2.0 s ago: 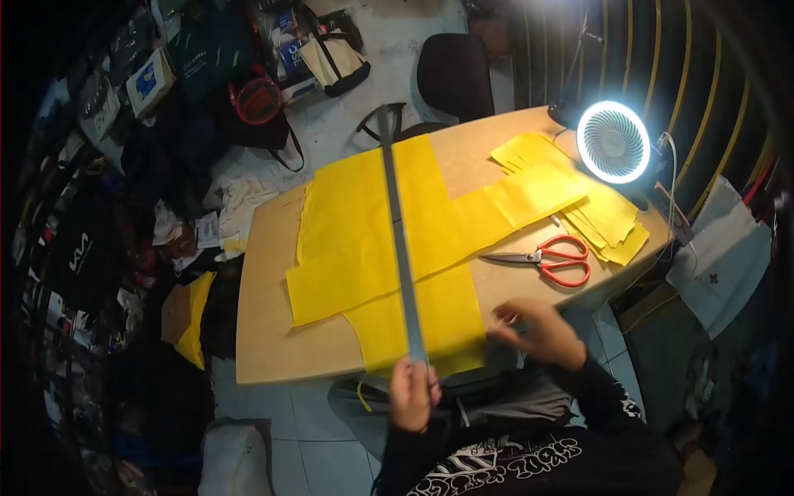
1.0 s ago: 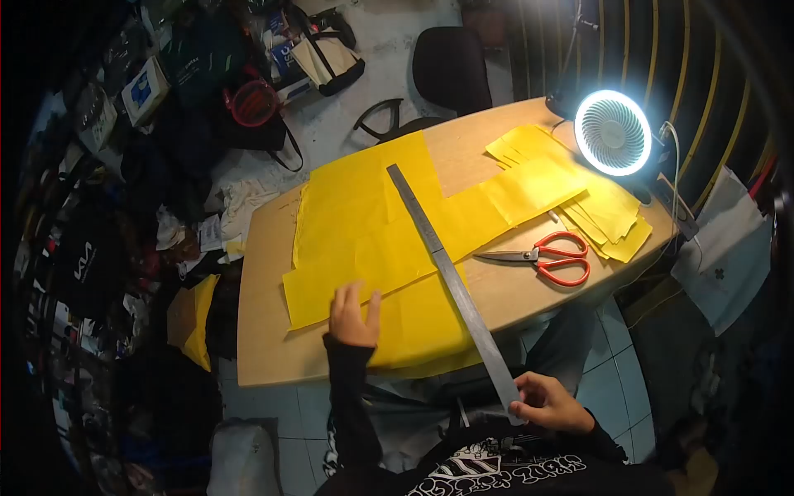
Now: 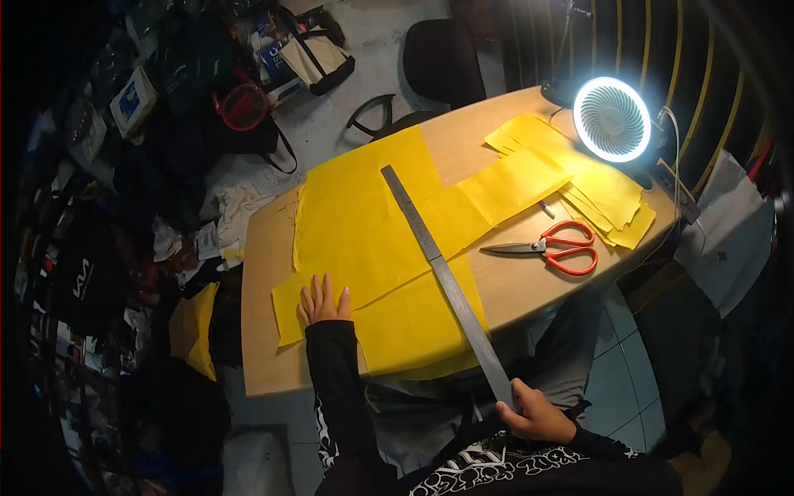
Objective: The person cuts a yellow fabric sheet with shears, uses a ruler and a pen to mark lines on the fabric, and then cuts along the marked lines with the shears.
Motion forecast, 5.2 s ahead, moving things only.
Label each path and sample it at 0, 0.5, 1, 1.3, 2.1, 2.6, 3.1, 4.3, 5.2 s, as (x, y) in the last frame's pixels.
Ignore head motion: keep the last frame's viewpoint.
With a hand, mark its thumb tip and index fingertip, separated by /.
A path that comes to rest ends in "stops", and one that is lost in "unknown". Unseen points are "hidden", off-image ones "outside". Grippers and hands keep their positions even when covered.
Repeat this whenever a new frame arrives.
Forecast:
purple pen: (546, 208) (546, 208) (546, 208) (546, 208) (546, 208) (546, 208) (546, 208) (491, 158) (428, 184)
right hand: (496, 408)/(512, 401) (497, 418)/(514, 409) (498, 418)/(515, 409) (498, 417)/(514, 409) (499, 414)/(513, 406) (498, 416)/(513, 408) (553, 257)/(562, 249) (499, 173)/(495, 159) (414, 199)/(417, 198)

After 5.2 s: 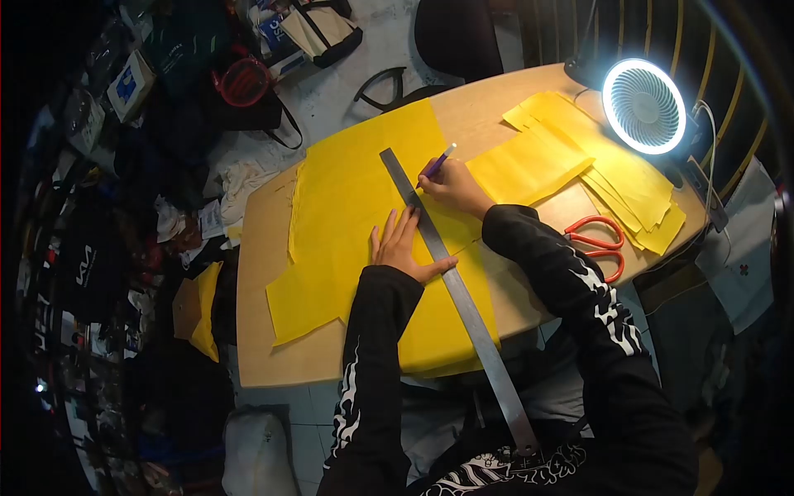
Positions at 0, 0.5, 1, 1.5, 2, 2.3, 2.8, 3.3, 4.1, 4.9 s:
purple pen: (437, 165) (436, 166) (436, 167) (440, 159) (488, 222) (481, 226) (479, 230) (479, 230) (479, 230) (525, 196)
right hand: (420, 181)/(424, 179) (419, 181)/(422, 181) (419, 181)/(423, 180) (419, 172)/(421, 176) (466, 240)/(469, 241) (460, 243)/(464, 243) (459, 247)/(466, 246) (459, 248)/(466, 246) (459, 249)/(466, 246) (496, 192)/(495, 185)

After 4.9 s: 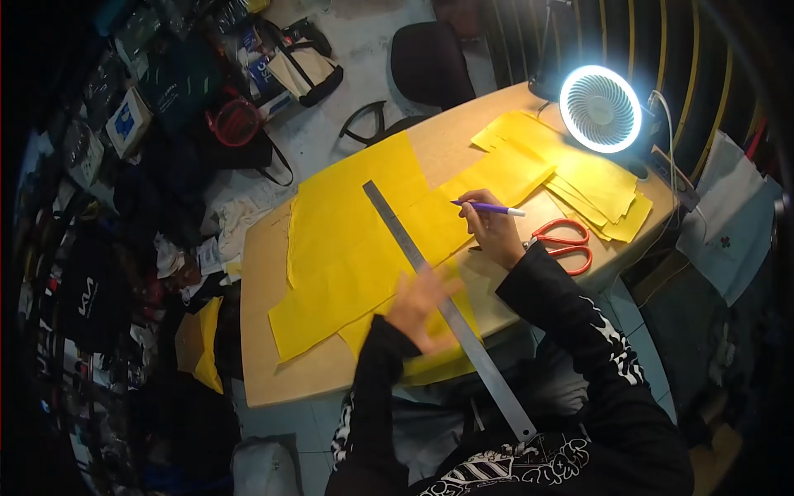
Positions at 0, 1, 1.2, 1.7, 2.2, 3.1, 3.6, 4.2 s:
long steel ruler: (439, 295) (345, 307) (336, 308) (328, 308) stops
red-handled shears: (552, 242) (552, 242) (552, 242) (552, 242) (552, 242) (518, 265) (455, 305) (420, 297)
purple pen: (488, 207) (466, 243) (466, 245) (451, 253) (466, 230) (492, 189) stops
long yellow fabric strip: (407, 243) (407, 243) (407, 243) (407, 243) (407, 243) (407, 243) (375, 251) (375, 252)
left hand: (451, 337)/(458, 282) (343, 394)/(353, 385) (327, 395)/(335, 385) (309, 388)/(315, 376) (333, 409)/(340, 393) (417, 280)/(416, 272) stops
right hand: (462, 207)/(461, 202) (455, 238)/(448, 229) (457, 240)/(448, 231) (455, 244)/(441, 233) (488, 181)/(475, 178) (542, 287)/(554, 269) (488, 301)/(491, 332) (458, 300)/(472, 328)

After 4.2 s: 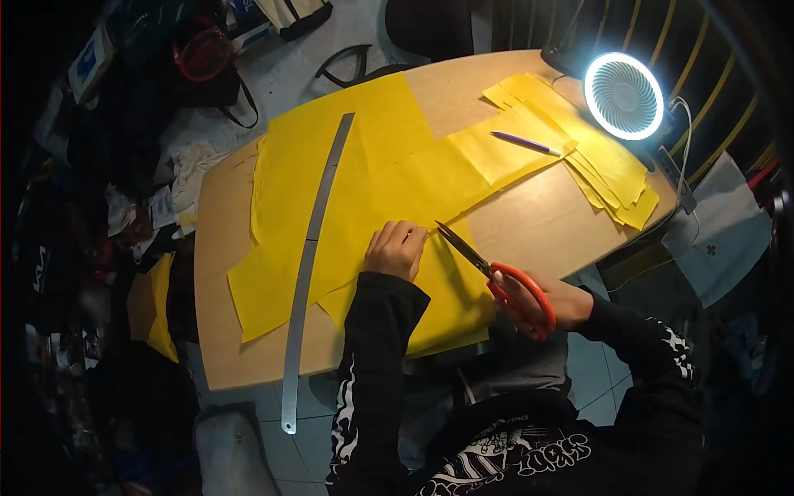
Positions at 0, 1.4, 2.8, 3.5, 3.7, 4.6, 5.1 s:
red-handled shears: (494, 273) (474, 270) (466, 264) (463, 260) (463, 255) (456, 246) (451, 240)
right hand: (500, 273)/(503, 304) (476, 272)/(493, 308) (467, 275)/(465, 289) (464, 264)/(488, 305) (462, 258)/(485, 300) (458, 251)/(476, 297) (452, 247)/(469, 285)

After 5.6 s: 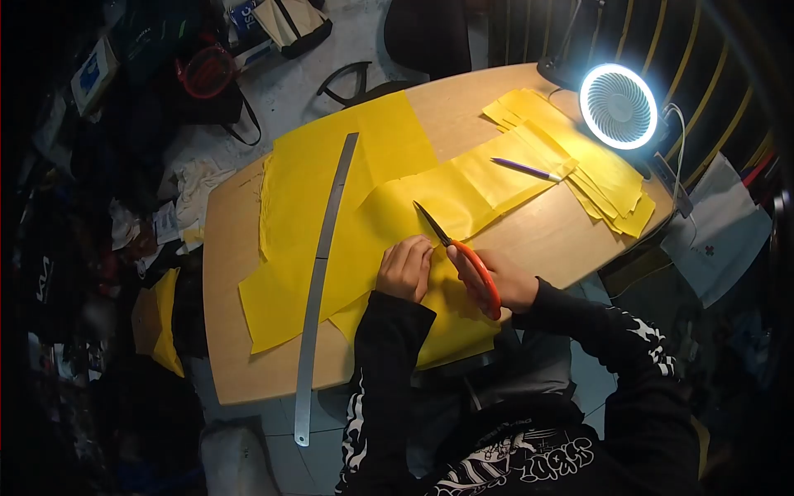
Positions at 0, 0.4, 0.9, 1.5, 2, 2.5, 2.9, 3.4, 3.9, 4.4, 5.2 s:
long steel ruler: (318, 283) (318, 283) (318, 283) (318, 283) (318, 283) (318, 283) (318, 283) (318, 283) (318, 283) (317, 281) (201, 329)
red-handled shears: (454, 248) (446, 234) (443, 217) (441, 197) (465, 179) (500, 169) (520, 162) (729, 77) (761, 262) (655, 253) (665, 237)
long yellow fabric strip: (391, 217) (389, 217) (387, 218) (382, 219) (377, 220) (365, 231) (360, 231) (331, 263) stops
right hand: (451, 249)/(475, 290) (448, 236)/(473, 277) (448, 233)/(468, 275) (443, 227)/(451, 254) (437, 218)/(453, 255) (442, 206)/(452, 242) (446, 195)/(456, 234) (562, 145)/(547, 168) (580, 270)/(601, 253) (535, 230)/(548, 215) (411, 245)/(408, 228)

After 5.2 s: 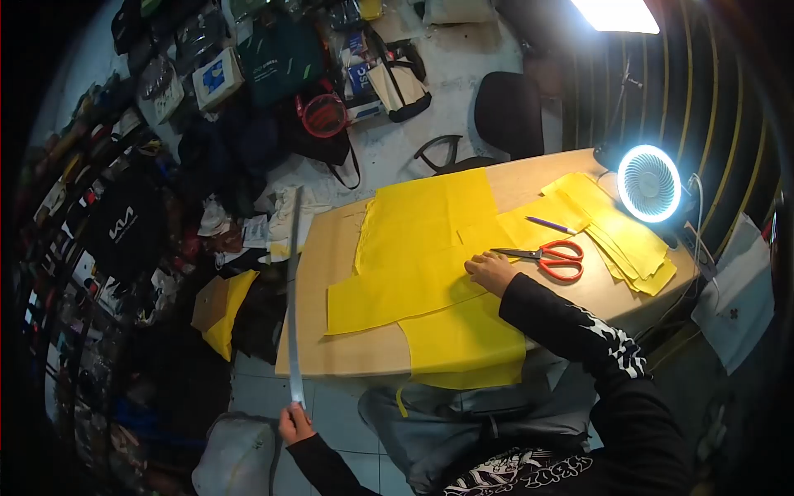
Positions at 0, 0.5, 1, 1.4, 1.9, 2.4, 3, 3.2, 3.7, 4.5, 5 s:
long steel ruler: (292, 304) (297, 295) (315, 276) (308, 275) (380, 264) (466, 253) (485, 255) (479, 257) stops
long yellow fabric strip: (403, 290) (399, 298) (436, 250) (456, 167) (484, 93) (640, 101) (661, 142) (635, 126) (487, 263) (445, 323) (461, 339)
shorter yellow fabric piece: (519, 231) (507, 239) (498, 234) (489, 210) (501, 182) (603, 160) (712, 184) (698, 148) (560, 302) (550, 295) (462, 115)
left hand: (291, 402)/(302, 409) (292, 390)/(302, 402) (296, 381)/(303, 391) (295, 381)/(303, 392) (340, 363)/(343, 373) (398, 328)/(395, 337) (411, 331)/(397, 323) (405, 328)/(390, 315) (423, 308)/(469, 289) (427, 317)/(423, 288) (441, 323)/(441, 311)
right hand: (470, 284)/(470, 271) (469, 308)/(467, 292) (469, 223)/(469, 218) (491, 136)/(493, 137) (561, 40)/(561, 42) (709, 62)/(706, 59) (716, 91)/(718, 88) (668, 69)/(672, 62) (506, 279)/(491, 276) (520, 400)/(520, 391) (488, 26)/(488, 42)

